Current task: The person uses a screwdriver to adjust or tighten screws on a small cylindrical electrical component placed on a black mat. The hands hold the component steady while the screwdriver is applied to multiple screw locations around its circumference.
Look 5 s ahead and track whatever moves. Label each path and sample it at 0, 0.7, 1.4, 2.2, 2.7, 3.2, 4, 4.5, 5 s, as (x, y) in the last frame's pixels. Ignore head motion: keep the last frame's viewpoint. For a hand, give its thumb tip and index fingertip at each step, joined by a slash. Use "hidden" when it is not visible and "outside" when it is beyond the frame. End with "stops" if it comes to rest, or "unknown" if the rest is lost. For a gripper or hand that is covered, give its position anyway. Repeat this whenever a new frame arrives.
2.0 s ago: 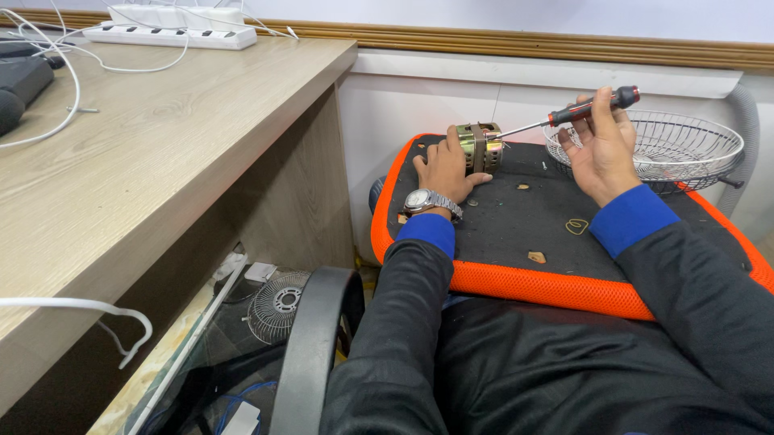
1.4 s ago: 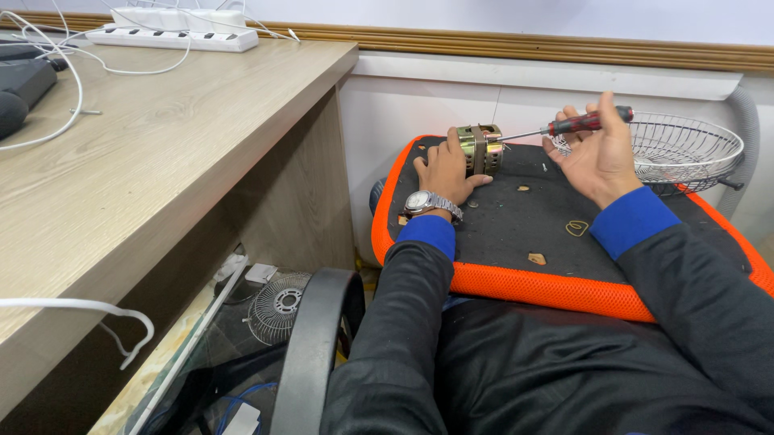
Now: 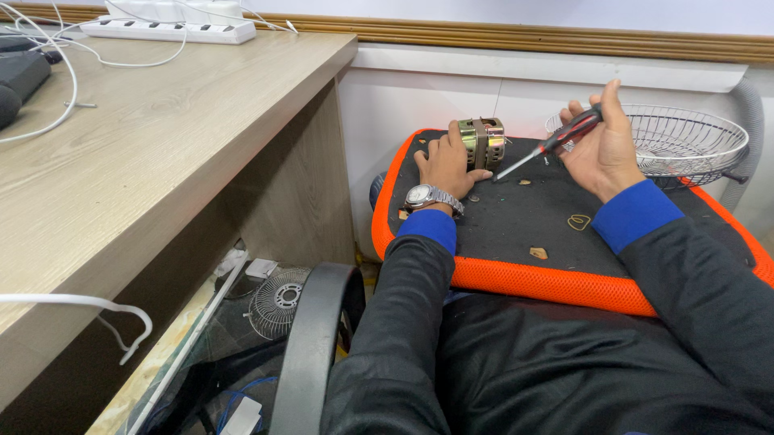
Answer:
red and black screwdriver: (555, 141) (571, 116) (578, 118) (559, 134) (570, 120) stops
right hand: (617, 91)/(594, 106) (590, 98)/(604, 91) (598, 102)/(612, 104) (577, 111)/(566, 118) (598, 102)/(586, 112) (595, 103)/(579, 113) (591, 105)/(580, 116) (598, 103)/(580, 113) (600, 105)/(586, 114)

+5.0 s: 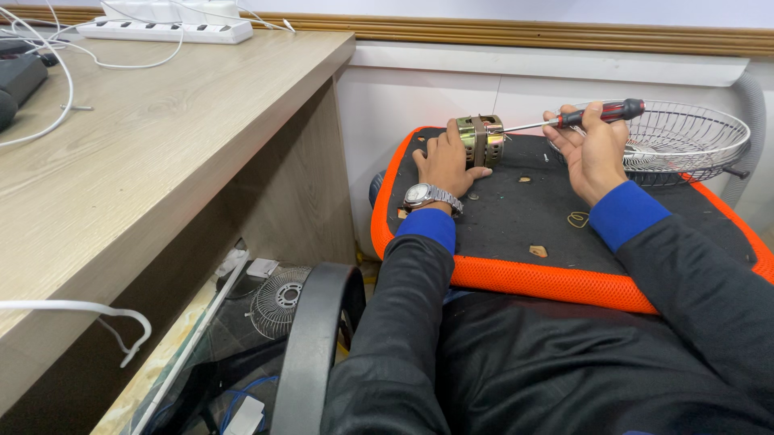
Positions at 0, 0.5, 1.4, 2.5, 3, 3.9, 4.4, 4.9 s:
left hand: (490, 175)/(452, 122) (489, 175)/(452, 123) (490, 176)/(453, 123) (493, 171)/(456, 128) (494, 160)/(458, 130) stops
right hand: (598, 101)/(585, 111) (617, 95)/(586, 105) (601, 92)/(588, 95) (613, 91)/(608, 85) (615, 97)/(609, 92) (609, 89)/(617, 79) (612, 99)/(622, 85) (627, 92)/(617, 88)

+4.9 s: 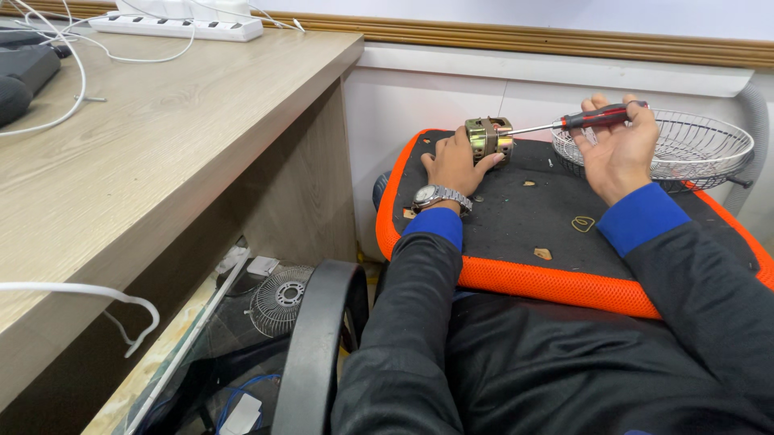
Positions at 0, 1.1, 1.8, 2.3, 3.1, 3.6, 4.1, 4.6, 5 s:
right hand: (635, 99)/(624, 94) (630, 92)/(633, 87) (615, 103)/(643, 86) (609, 108)/(638, 94) (624, 97)/(646, 78) (621, 102)/(639, 85) (619, 103)/(643, 80) (630, 103)/(641, 81) (623, 112)/(616, 99)

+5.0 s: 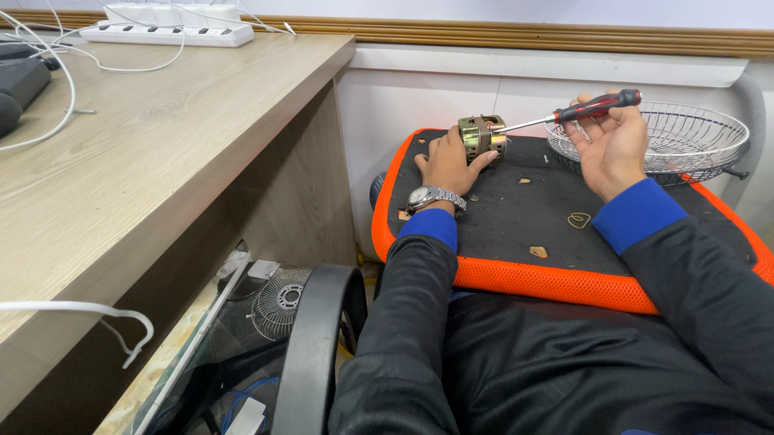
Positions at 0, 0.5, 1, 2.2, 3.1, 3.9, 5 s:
right hand: (616, 105)/(609, 92) (616, 106)/(616, 93) (626, 97)/(616, 96) (612, 91)/(625, 77) (631, 82)/(615, 80) (624, 84)/(617, 88) (619, 91)/(619, 83)

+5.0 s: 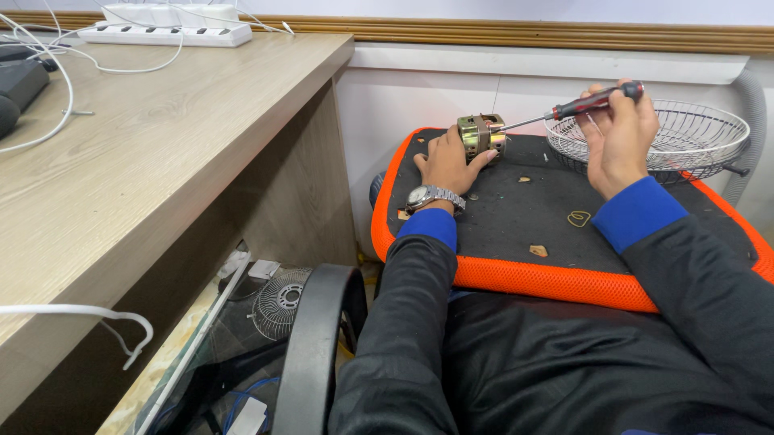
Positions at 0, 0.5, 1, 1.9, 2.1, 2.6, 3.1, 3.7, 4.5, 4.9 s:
right hand: (619, 88)/(619, 80) (615, 97)/(616, 95) (622, 92)/(619, 95) (623, 93)/(628, 83) (621, 84)/(623, 77) (611, 101)/(620, 83) (619, 99)/(622, 90) (615, 99)/(635, 76) (617, 90)/(623, 80) (619, 85)/(614, 90)

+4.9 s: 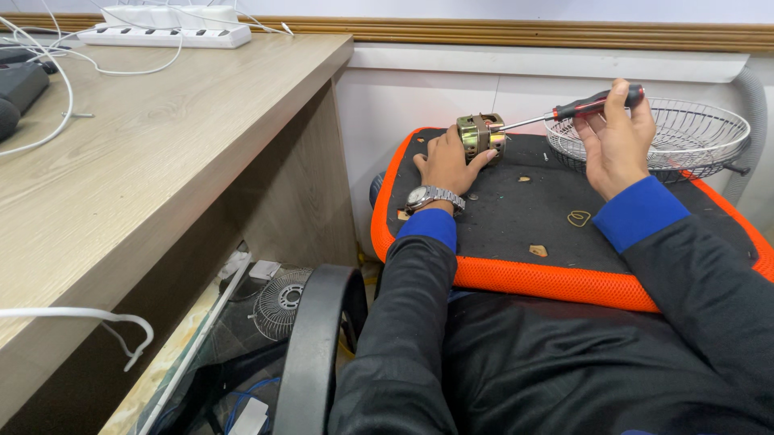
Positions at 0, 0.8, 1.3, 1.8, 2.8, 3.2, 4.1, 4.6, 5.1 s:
right hand: (619, 83)/(614, 88) (619, 84)/(616, 79) (620, 87)/(626, 77) (617, 85)/(617, 74) (621, 88)/(618, 88) (619, 90)/(625, 81) (613, 93)/(625, 82) (617, 87)/(612, 86) (616, 82)/(615, 79)

